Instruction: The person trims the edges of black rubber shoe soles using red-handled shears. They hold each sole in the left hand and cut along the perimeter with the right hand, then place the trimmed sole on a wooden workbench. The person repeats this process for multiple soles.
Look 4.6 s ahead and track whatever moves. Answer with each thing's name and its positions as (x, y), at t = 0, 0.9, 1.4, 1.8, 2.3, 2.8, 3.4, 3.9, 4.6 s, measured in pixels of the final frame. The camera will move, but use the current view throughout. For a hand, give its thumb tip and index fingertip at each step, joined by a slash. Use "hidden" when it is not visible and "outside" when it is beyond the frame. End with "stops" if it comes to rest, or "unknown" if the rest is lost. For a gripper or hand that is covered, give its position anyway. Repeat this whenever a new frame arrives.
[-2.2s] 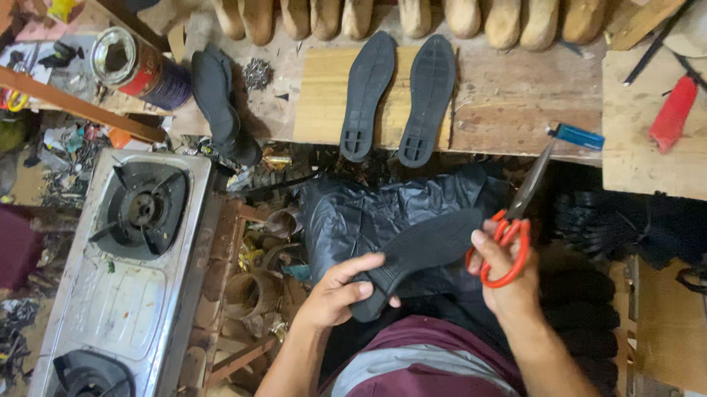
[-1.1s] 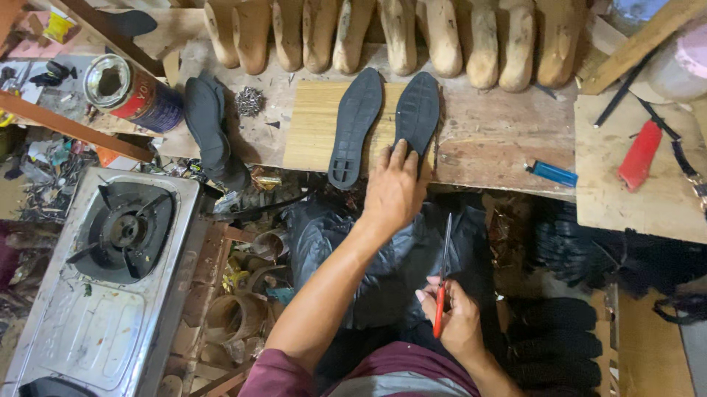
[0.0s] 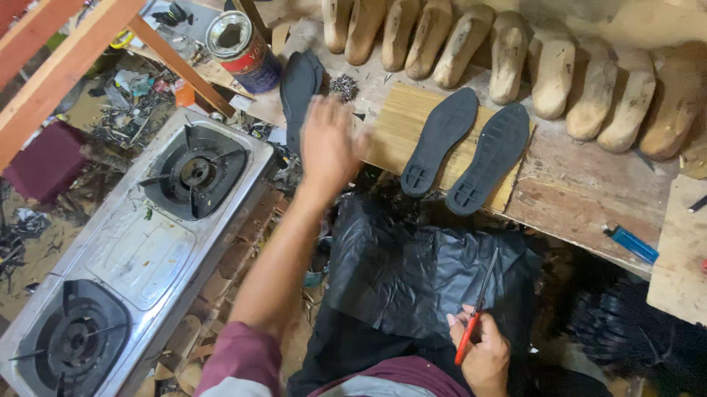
red-handled shears: (476, 312) (461, 310) (443, 332) (438, 338) (426, 339) (439, 368) (439, 376) stops
black rubber sole: (296, 97) (321, 241) (346, 299) (323, 269) (342, 275) (345, 259) (361, 269) (373, 277) (371, 278)
left hand: (368, 129)/(352, 103) (361, 255)/(376, 226) (361, 277)/(349, 271) (363, 282)/(368, 262) (362, 293)/(372, 272) (359, 295)/(364, 264) (369, 313)/(373, 276) (368, 312)/(384, 289) (376, 298)/(383, 276)
right hand: (451, 320)/(465, 310) (443, 323)/(457, 314) (425, 352)/(436, 330) (419, 366)/(435, 324) (403, 373)/(431, 343) outside/(448, 379) outside/(443, 379) outside/(441, 388) outside/(426, 379)

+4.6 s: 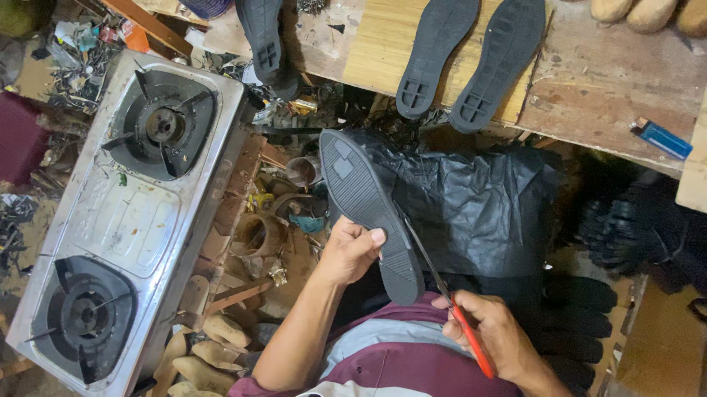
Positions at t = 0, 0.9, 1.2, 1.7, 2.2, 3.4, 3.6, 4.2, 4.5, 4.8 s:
red-handled shears: (450, 301) (470, 315) (481, 286) (449, 282) (433, 287) (436, 287) (436, 285) (428, 277) stops
black rubber sole: (373, 215) (413, 227) (415, 226) (376, 226) (385, 240) (385, 241) (377, 222) (385, 234) (382, 235) (389, 244)
left hand: (381, 235)/(386, 212) (418, 252)/(426, 231) (419, 246)/(425, 225) (386, 231)/(386, 212) (391, 245)/(391, 224) (388, 250)/(392, 223) (372, 230)/(377, 201) (382, 240)/(385, 211) (382, 242)/(386, 213) (386, 248)/(391, 219)
right hand: (444, 329)/(439, 304) (445, 312)/(444, 299) (456, 309)/(454, 300) (434, 303)/(437, 280) (419, 308)/(441, 291) (420, 314)/(450, 299) (420, 313)/(447, 295) (408, 298)/(438, 276) (410, 302)/(438, 277) (412, 304)/(444, 269)

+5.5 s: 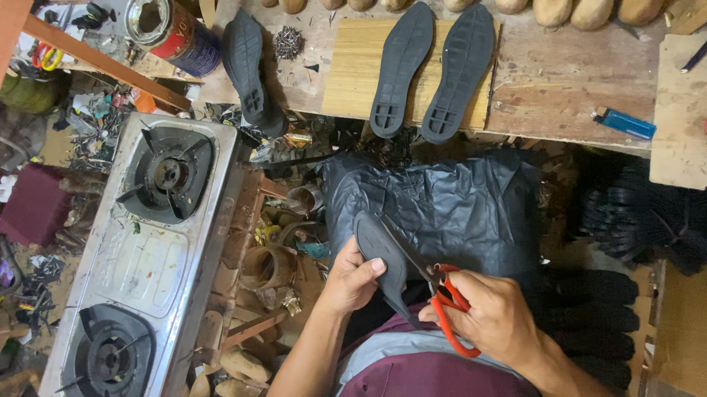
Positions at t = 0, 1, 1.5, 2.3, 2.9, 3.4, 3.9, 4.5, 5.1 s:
red-handled shears: (435, 287) (453, 286) (461, 284) (474, 296) (457, 249) (444, 281) (448, 298) stops
black rubber sole: (383, 258) (384, 253) (384, 259) (375, 271) (397, 257) (341, 242) (345, 238) (338, 240) (349, 245)
left hand: (380, 264)/(385, 237) (370, 252)/(377, 240) (367, 258)/(377, 246) (358, 268)/(370, 258) (406, 305)/(410, 284) (351, 250)/(352, 233) (348, 246)/(344, 228) (348, 253)/(344, 236) (359, 260)/(361, 240)
right hand: (421, 319)/(448, 292) (439, 318)/(463, 293) (449, 321)/(466, 276) (474, 340)/(492, 300) (438, 275)/(447, 262) (433, 313)/(443, 285) (438, 332)/(454, 294) (439, 336)/(451, 292) (441, 335)/(454, 298)

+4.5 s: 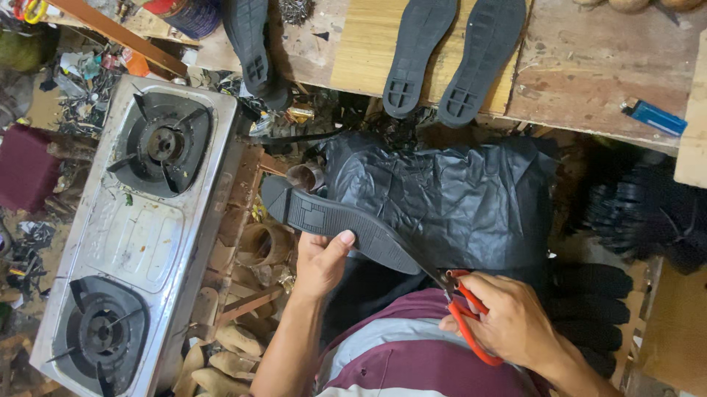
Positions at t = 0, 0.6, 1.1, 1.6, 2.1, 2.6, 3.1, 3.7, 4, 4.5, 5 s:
red-handled shears: (451, 290) (451, 292) (451, 292) (448, 294) (447, 296) (441, 292) (438, 295) (438, 287) (445, 283) (444, 267) (450, 277)
black rubber sole: (340, 223) (352, 229) (353, 225) (362, 235) (374, 240) (385, 248) (381, 250) (397, 262) (403, 256) (388, 221) (396, 241)
left hand: (350, 237)/(347, 219) (361, 244)/(364, 224) (357, 234)/(351, 207) (373, 249)/(365, 217) (380, 258)/(381, 229) (385, 248)/(375, 208) (378, 245)/(374, 214) (398, 253)/(398, 226) (401, 244)/(401, 215) (374, 222)/(381, 200) (383, 246)/(391, 219)
right hand: (439, 325)/(454, 282) (441, 324)/(456, 288) (441, 318)/(457, 287) (439, 323)/(456, 294) (435, 326)/(456, 300) (427, 321)/(451, 296) (426, 323)/(446, 311) (426, 307)/(440, 300) (431, 320)/(433, 296) (429, 297)/(450, 263) (431, 316)/(464, 286)

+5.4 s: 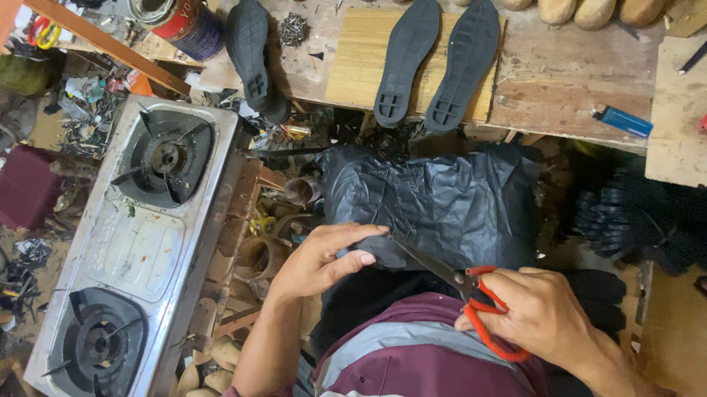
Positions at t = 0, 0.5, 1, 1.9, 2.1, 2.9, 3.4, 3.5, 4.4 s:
red-handled shears: (466, 287) (464, 281) (457, 260) (473, 263) (474, 262) (482, 258) (451, 258) (451, 258) (480, 259)
black rubber sole: (381, 251) (378, 247) (355, 271) (348, 301) (350, 307) (375, 252) (397, 51) (452, 51) (464, 66)
left hand: (369, 259)/(380, 231) (364, 256)/(374, 221) (326, 210)/(389, 201) (349, 235)/(399, 271) (356, 240)/(400, 290) (355, 262)/(346, 190) (398, 80)/(357, 70) (449, 91)/(417, 76) (415, 114)/(389, 82)
right hand: (457, 330)/(486, 297) (458, 324)/(488, 292) (446, 293)/(469, 253) (476, 294)/(496, 258) (480, 300)/(493, 253) (472, 288)/(489, 262) (442, 279)/(465, 266) (443, 278)/(463, 269) (464, 272)/(482, 263)

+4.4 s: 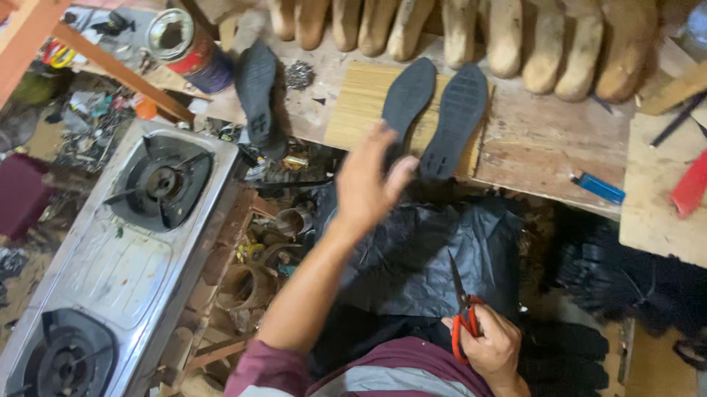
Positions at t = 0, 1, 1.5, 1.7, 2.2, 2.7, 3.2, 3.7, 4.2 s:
red-handled shears: (464, 307) (474, 302) (447, 314) (438, 325) (420, 329) (417, 333) (416, 332) (427, 325) (421, 331)
black rubber sole: (256, 90) (400, 236) (387, 264) (376, 264) (370, 277) (367, 279) (364, 277) (365, 275) (368, 286)
left hand: (408, 163)/(385, 132) (401, 257)/(401, 243) (375, 254)/(370, 233) (367, 265)/(363, 241) (368, 279)/(372, 253) (363, 283)/(364, 253) (364, 282)/(365, 256) (362, 282)/(361, 252) (361, 291)/(366, 263)
right hand: (448, 318)/(466, 311) (458, 312)/(469, 295) (429, 340)/(445, 320) (421, 354)/(443, 313) (401, 363)/(427, 325) (397, 367)/(428, 338) (397, 365)/(427, 329) (407, 357)/(436, 322) (403, 365)/(429, 327)

